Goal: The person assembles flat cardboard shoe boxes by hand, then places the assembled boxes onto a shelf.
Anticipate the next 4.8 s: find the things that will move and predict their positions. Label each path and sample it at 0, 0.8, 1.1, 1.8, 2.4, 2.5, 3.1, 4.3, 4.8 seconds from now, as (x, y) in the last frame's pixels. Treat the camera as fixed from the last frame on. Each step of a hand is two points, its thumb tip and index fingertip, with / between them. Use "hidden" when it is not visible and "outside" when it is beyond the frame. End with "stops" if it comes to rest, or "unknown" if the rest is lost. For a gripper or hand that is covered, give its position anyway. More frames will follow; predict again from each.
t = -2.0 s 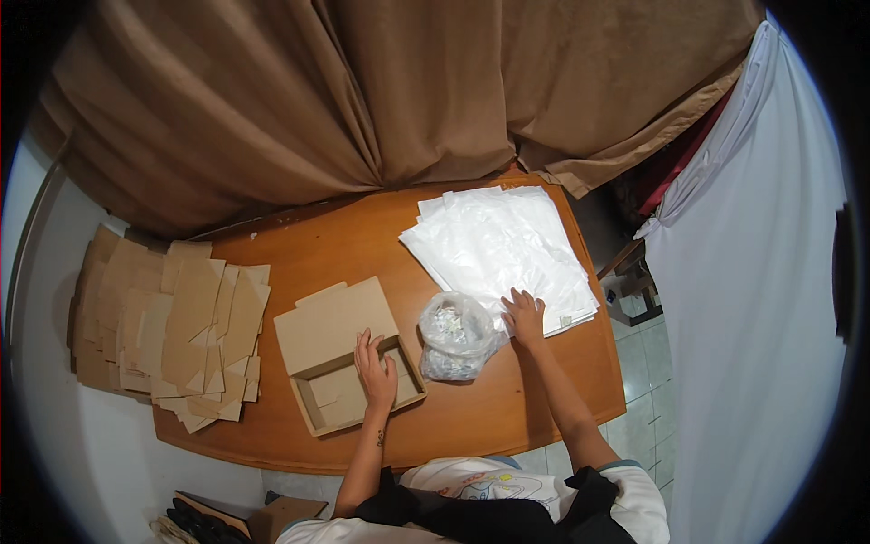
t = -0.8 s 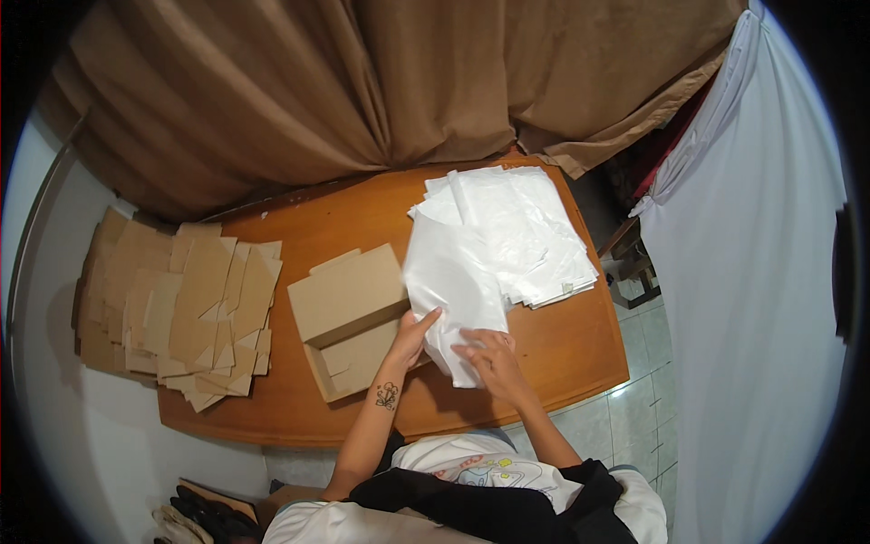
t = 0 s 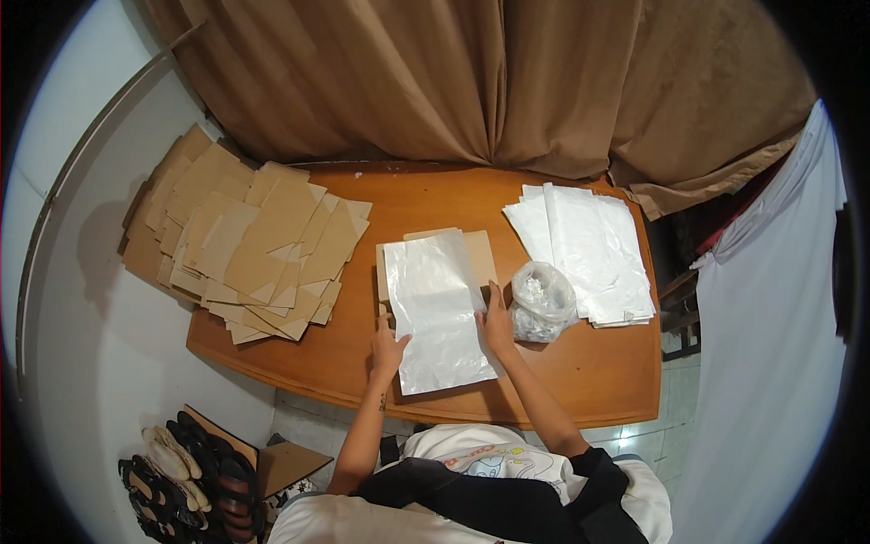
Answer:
white tissue paper sheet: (438, 311) (443, 326) (439, 324) (443, 317) (442, 310) (442, 310) (439, 315) (452, 319) (443, 330)
small silica gel packet: hidden hidden hidden hidden hidden hidden hidden (536, 291) (473, 329)
left hand: (411, 338)/(392, 317) (449, 345)/(431, 314) (438, 354)/(428, 317) (442, 339)/(441, 323) (460, 348)/(456, 345) (459, 347)/(456, 345) (454, 353)/(448, 334) (435, 331)/(435, 313) (350, 269)/(363, 271)
right hand: (480, 312)/(494, 282) (456, 340)/(454, 317) (465, 345)/(454, 318) (464, 293)/(460, 287) (452, 274)/(455, 273) (452, 273)/(454, 272) (475, 337)/(460, 321) (525, 289)/(527, 282) (489, 229)/(483, 231)

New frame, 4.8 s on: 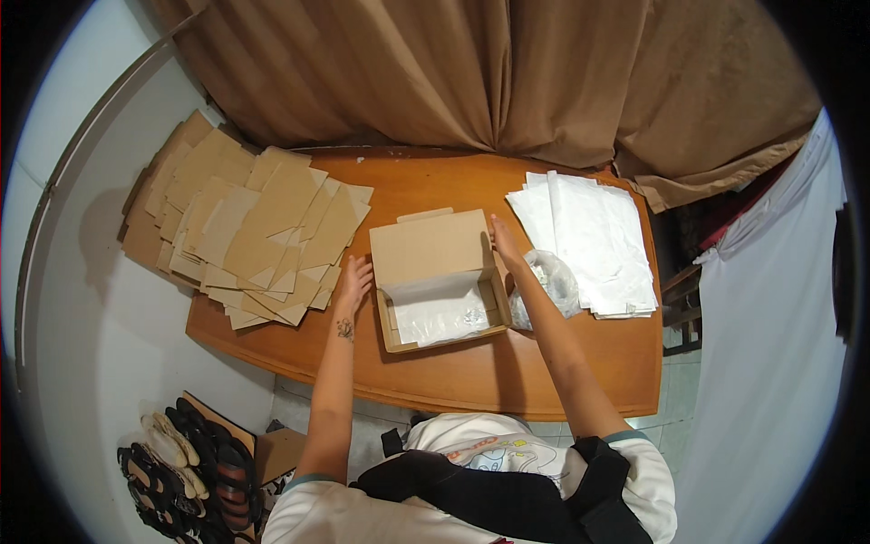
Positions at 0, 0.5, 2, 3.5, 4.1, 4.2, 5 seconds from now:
brown cardboard shoe box: (438, 282) (442, 303) (429, 300) hidden hidden hidden hidden
left hand: (351, 253)/(364, 255) (397, 325)/(384, 303) (381, 326)/(366, 315) unknown
right hand: (492, 215)/(486, 217) (487, 313)/(500, 285) (497, 312)/(498, 300) unknown

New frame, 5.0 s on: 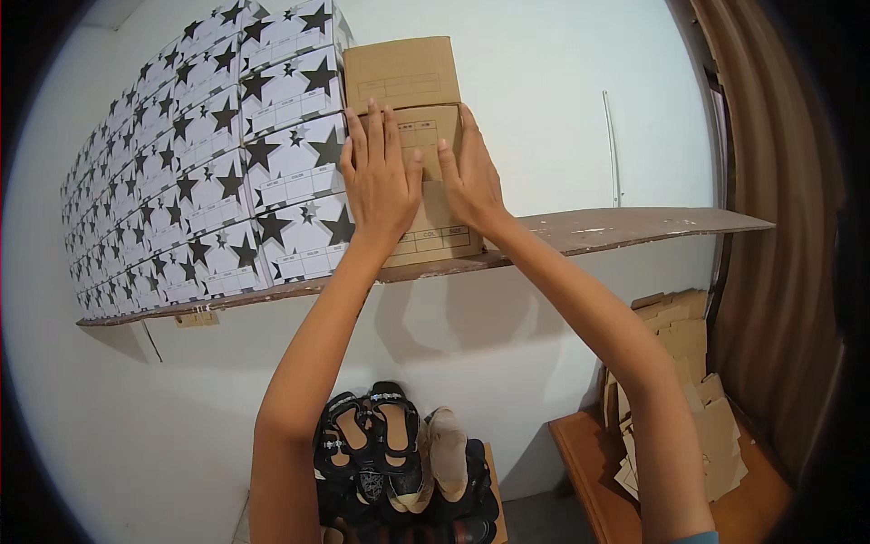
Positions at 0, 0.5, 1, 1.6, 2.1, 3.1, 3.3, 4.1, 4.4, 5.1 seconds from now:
brown cardboard shoe box: (715, 442) (715, 442) (715, 442) (694, 441) (691, 442) outside outside outside outside hidden
left hand: (416, 151)/(386, 109) (409, 177)/(388, 132) (510, 399)/(509, 376) (651, 475)/(660, 458) (652, 482)/(659, 456) (635, 528)/(645, 510) outside outside outside outside
right hand: (441, 142)/(471, 106) (440, 186)/(475, 141) (654, 391)/(654, 367) (674, 488)/(684, 472) (669, 476)/(677, 478) unknown

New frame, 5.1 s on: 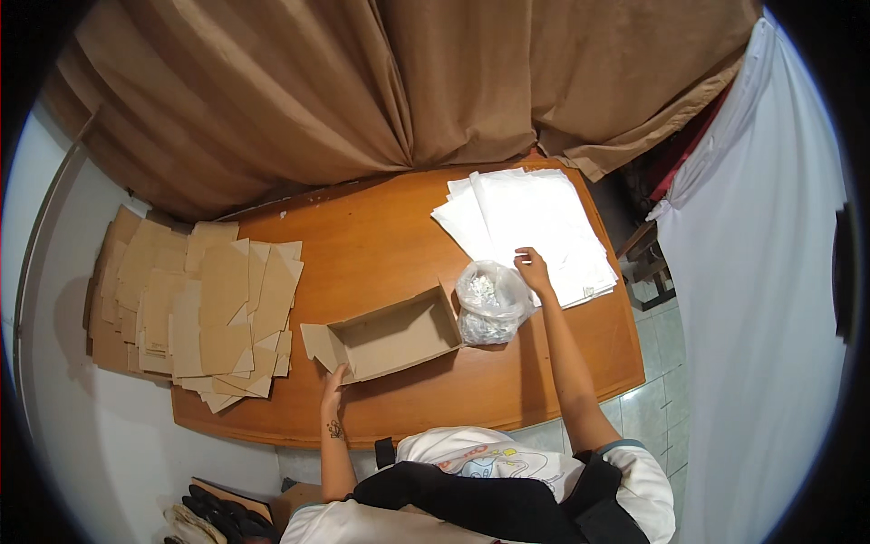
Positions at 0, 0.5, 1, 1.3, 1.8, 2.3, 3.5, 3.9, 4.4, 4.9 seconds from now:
left hand: (343, 361)/(344, 363) (326, 351)/(310, 338) (318, 345)/(300, 325) (342, 351)/(325, 334) (346, 351)/(343, 328) (370, 351)/(367, 333) (388, 338)/(378, 315) (359, 321)/(343, 299) (362, 330)/(355, 317) (359, 323)/(332, 310)
right hand: (515, 261)/(517, 252) (456, 295)/(459, 272) (424, 355)/(415, 327) (420, 349)/(399, 299) (418, 344)/(417, 315) (426, 335)/(426, 323) (438, 337)/(432, 310) (436, 328)/(431, 314) (433, 312)/(448, 280) (429, 313)/(449, 280)

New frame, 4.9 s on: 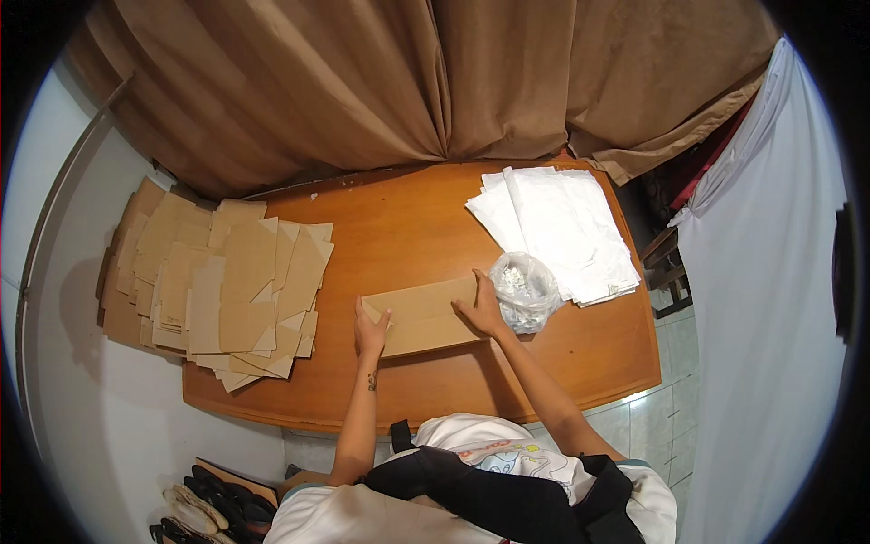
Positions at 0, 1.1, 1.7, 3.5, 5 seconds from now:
brown cardboard shoe box: (424, 316) (423, 291) (420, 287) (416, 288) (427, 286)
white tissue paper sheet: hidden (571, 231) (571, 231) (434, 307) (430, 305)
left hand: (386, 309)/(358, 295) (364, 340)/(359, 330) (387, 323)/(364, 301) (386, 302)/(378, 293) (395, 295)/(407, 273)
right hand: (457, 301)/(477, 269) (486, 329)/(494, 306) (532, 256)/(540, 241) (445, 334)/(440, 312) (450, 274)/(447, 256)

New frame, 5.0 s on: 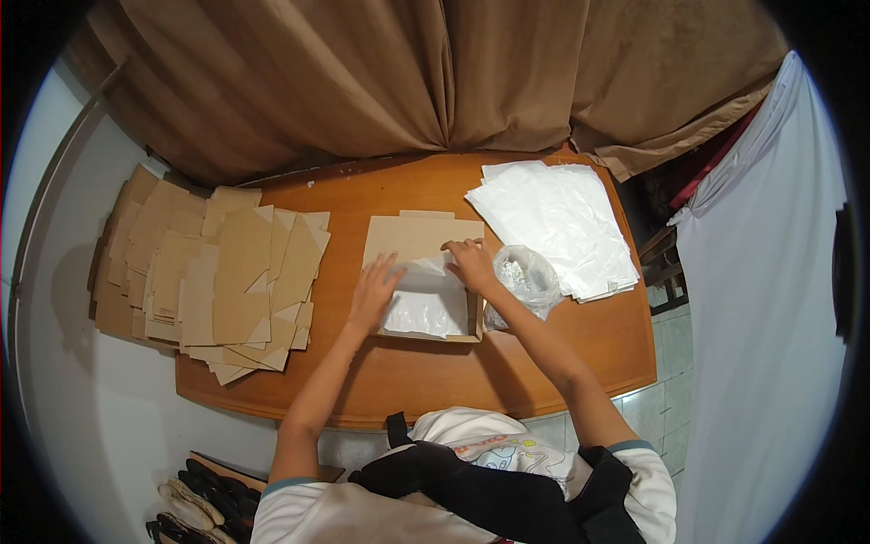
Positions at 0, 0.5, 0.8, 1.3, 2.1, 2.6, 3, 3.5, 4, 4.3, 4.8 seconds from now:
brown cardboard shoe box: (423, 279) (419, 282) (422, 294) (424, 309) (422, 309) (416, 302) (420, 322) (422, 318) (424, 323) (384, 327) (377, 328)
white tissue paper sheet: (426, 299) (422, 291) (422, 302) (427, 312) (422, 315) (423, 335) (423, 335) hidden hidden hidden hidden
small silica gel packet: hidden hidden hidden hidden (511, 286) (431, 345) (431, 345) hidden hidden hidden hidden
left hand: (390, 288)/(402, 266) (378, 265)/(371, 264) (377, 279)/(368, 283) (377, 296)/(353, 287) (362, 295)/(341, 295) (324, 272)/(343, 263) (348, 330)/(355, 305) (399, 358)/(374, 337) (389, 359)/(378, 346) (362, 358)/(336, 348) (391, 370)/(371, 360)
right hand: (446, 266)/(443, 248) (457, 265)/(459, 249) (457, 267)/(459, 249) (501, 261)/(506, 250) (500, 272)/(500, 270) (471, 237)/(461, 233) (470, 303)/(476, 277) (460, 342)/(476, 314) (467, 356)/(467, 341) (457, 322)/(457, 307) (422, 337)/(404, 317)

